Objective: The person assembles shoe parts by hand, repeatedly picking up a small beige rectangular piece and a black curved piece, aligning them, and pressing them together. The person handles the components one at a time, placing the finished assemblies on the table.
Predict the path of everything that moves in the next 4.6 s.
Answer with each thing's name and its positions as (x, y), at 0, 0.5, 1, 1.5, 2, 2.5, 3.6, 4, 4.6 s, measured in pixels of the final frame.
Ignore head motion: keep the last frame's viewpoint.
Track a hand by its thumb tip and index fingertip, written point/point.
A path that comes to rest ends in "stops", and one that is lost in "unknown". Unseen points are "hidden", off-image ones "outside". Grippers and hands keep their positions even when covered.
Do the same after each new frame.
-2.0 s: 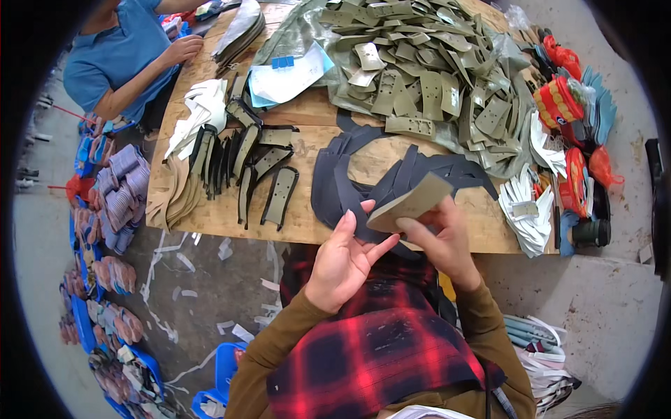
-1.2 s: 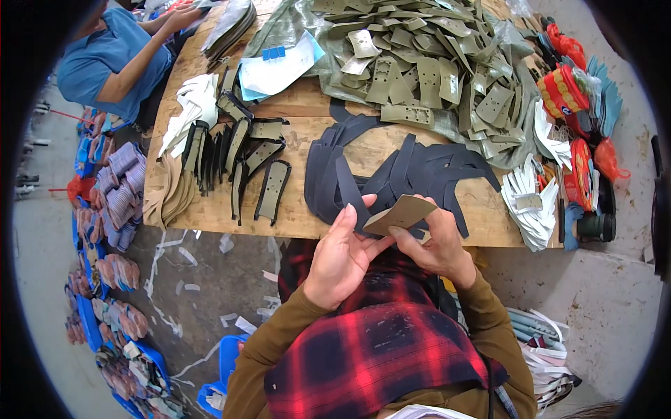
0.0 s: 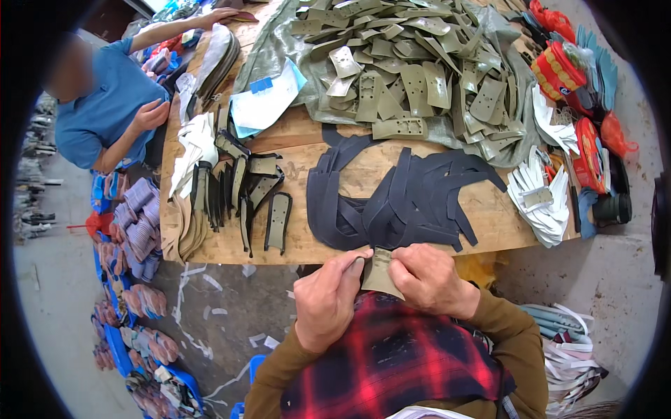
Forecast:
beige perforated rectangular piece: (382, 274) (379, 265) (377, 260) (373, 249) (369, 260) (376, 246) (350, 268) (358, 259) (368, 244)
black curved strip: (363, 262) (352, 252) (362, 256) (360, 215) (349, 253) (362, 230) (361, 224) (374, 228) (388, 224)
left hand: (359, 264)/(361, 252) (341, 254)/(345, 245) (350, 256)/(364, 250) (345, 235)/(372, 229) (355, 221)/(363, 235) (353, 240)/(375, 248) (349, 260)/(343, 249) (343, 256)/(344, 249) (353, 246)/(352, 236)
right hand: (398, 274)/(394, 265) (389, 272)/(391, 264) (389, 270)/(392, 263) (383, 269)/(370, 229) (375, 277)/(362, 239) (382, 264)/(369, 233) (365, 243)/(352, 236) (365, 234)/(358, 229) (387, 228)/(369, 230)

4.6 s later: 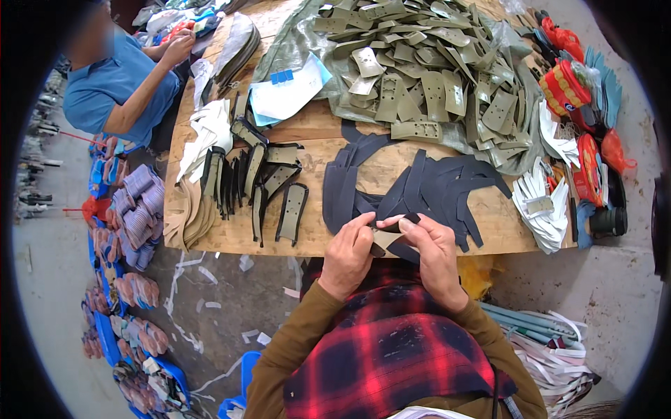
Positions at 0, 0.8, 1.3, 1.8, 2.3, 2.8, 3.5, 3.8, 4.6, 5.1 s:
beige perforated rectangular piece: (384, 239) (388, 233) (381, 216) (387, 263) (390, 245) (392, 233) (396, 243) (396, 257) (410, 254) (397, 228)
black curved strip: (404, 220) (401, 225) (394, 234) (398, 247) (392, 216) (392, 210) (395, 225) (387, 241) (400, 245) (405, 198)
left hand: (367, 241)/(368, 231) (381, 242)/(377, 231) (378, 232)/(371, 223) (394, 262)/(400, 259) (386, 234)/(390, 253) (393, 236)/(392, 238) (382, 224)/(381, 233) (357, 232)/(356, 224) (397, 254)/(395, 259) (394, 236)/(394, 235)
right hand: (405, 223)/(387, 224) (415, 219)/(403, 218) (445, 229)/(428, 224) (397, 220)/(398, 229) (393, 221)/(396, 230) (404, 233)/(415, 238) (412, 231)/(413, 222) (400, 251)/(411, 241) (419, 214)/(415, 222) (420, 204)/(397, 192)

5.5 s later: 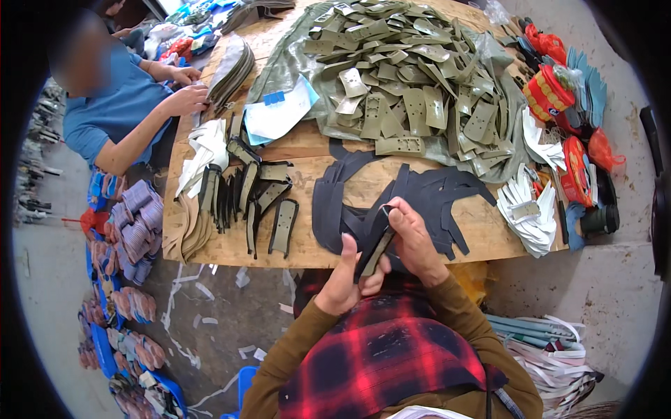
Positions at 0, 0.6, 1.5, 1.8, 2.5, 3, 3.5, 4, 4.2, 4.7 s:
beige perforated rectangular piece: (377, 251) (371, 254) (366, 260) (365, 263) (360, 269) (270, 224) stops
black curved strip: (372, 237) (363, 235) (360, 245) (360, 247) (362, 255) (274, 199) stops
beige perforated rectangular piece: (399, 147) (399, 147) (399, 147) (399, 147) (399, 147) (399, 147) (399, 147) (399, 147) (397, 146) (412, 139)
black curved strip: (392, 193) (392, 193) (392, 193) (392, 193) (392, 193) (376, 220) (371, 228) (356, 236) (346, 238) (335, 236)
left hand: (345, 236)/(386, 263) (371, 259)/(386, 260) (372, 276)/(380, 267) (368, 276)/(378, 270) (346, 261)/(360, 269) (295, 235)/(260, 210) (371, 230)/(378, 233) (355, 237)/(363, 226) (340, 241)/(352, 226) (328, 228)/(346, 222)
right hand: (391, 214)/(381, 212) (379, 219)/(370, 223) (373, 240)/(368, 229) (373, 247)/(367, 231) (396, 246)/(387, 237) (400, 222)/(411, 216) (387, 227)/(389, 224) (406, 176)/(412, 158) (409, 157)/(408, 137) (426, 152)/(423, 134)

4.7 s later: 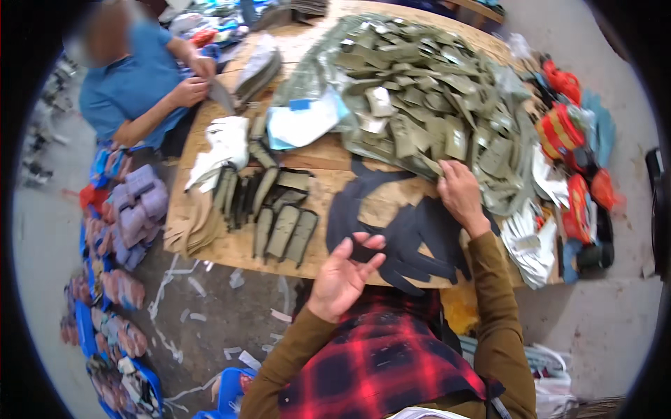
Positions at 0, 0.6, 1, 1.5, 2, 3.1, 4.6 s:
beige perforated rectangular piece: (432, 166) (436, 144) (434, 158) (470, 163) (442, 213) (452, 208) (398, 251)
black curved strip: (362, 251) (358, 265) (343, 270) (330, 268) (345, 266) (348, 265) (361, 248)
left hand: (345, 241)/(363, 238) (351, 246)/(370, 243) (345, 249)/(366, 245) (333, 246)/(355, 238) (338, 246)/(360, 238) (340, 244)/(362, 236) (358, 248)/(379, 236)
right hand: (444, 180)/(443, 162) (437, 174)/(444, 160) (436, 180)/(444, 167) (483, 163)/(468, 149) (453, 206)/(441, 202) (458, 213)/(449, 203) (391, 265)/(397, 247)

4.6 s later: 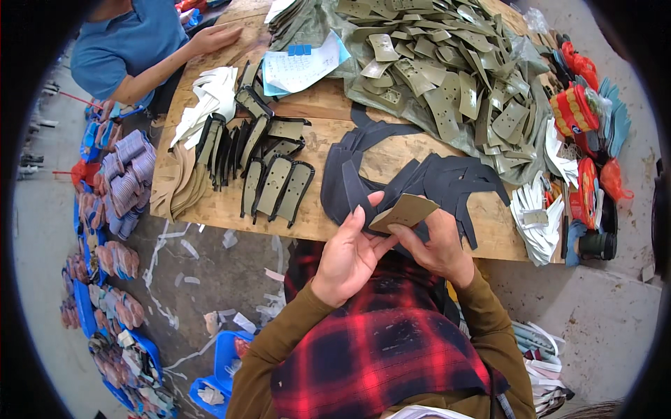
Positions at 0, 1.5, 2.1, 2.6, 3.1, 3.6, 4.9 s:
beige perforated rectangular piece: (404, 213) (383, 239) (398, 227) (397, 235) (398, 223) (367, 257) (370, 241)
black curved strip: (364, 209) (362, 233) (380, 213) (370, 215) (380, 217) (382, 210) (377, 219)
left hand: (357, 207)/(380, 195) (358, 243)/(362, 229) (382, 221)/(386, 210) (395, 209)/(401, 208) (382, 236)/(390, 215) (364, 238)/(359, 238) (362, 233)/(361, 233)
right hand: (394, 228)/(402, 208) (390, 248)/(394, 236) (387, 249)/(390, 222) (378, 257)/(375, 219) (396, 243)/(393, 222) (391, 224)/(376, 217) (388, 225)/(385, 216)

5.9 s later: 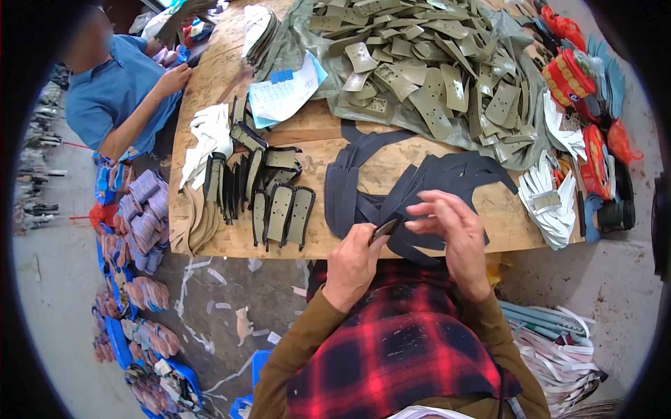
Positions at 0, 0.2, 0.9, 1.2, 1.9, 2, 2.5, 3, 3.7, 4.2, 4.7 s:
beige perforated rectangular piece: (384, 229) (385, 248) (393, 264) (377, 254) (408, 287) (408, 287) (398, 272) (393, 257) (399, 251) (386, 237) (382, 248)
black curved strip: (396, 241) (373, 240) (388, 236) (386, 248) (380, 276) (378, 273) (380, 258) (380, 245) (388, 239) (387, 203) (376, 237)
left hand: (378, 242)/(373, 232) (394, 252)/(395, 237) (393, 241)/(381, 243) (354, 209)/(364, 222) (391, 291)/(394, 281) (388, 286)/(391, 278) (383, 269)/(383, 271) (381, 253)/(381, 254) (395, 256)/(401, 258) (383, 247)/(392, 237) (348, 228)/(397, 267)
right hand: (436, 205)/(414, 202) (396, 235)/(394, 242) (405, 215)/(408, 237) (375, 243)/(392, 248) (399, 283)/(389, 267) (401, 283)/(391, 265) (397, 255)/(401, 251) (404, 228)/(405, 232) (398, 204)/(393, 212) (406, 198)/(373, 199) (401, 200)/(390, 208)

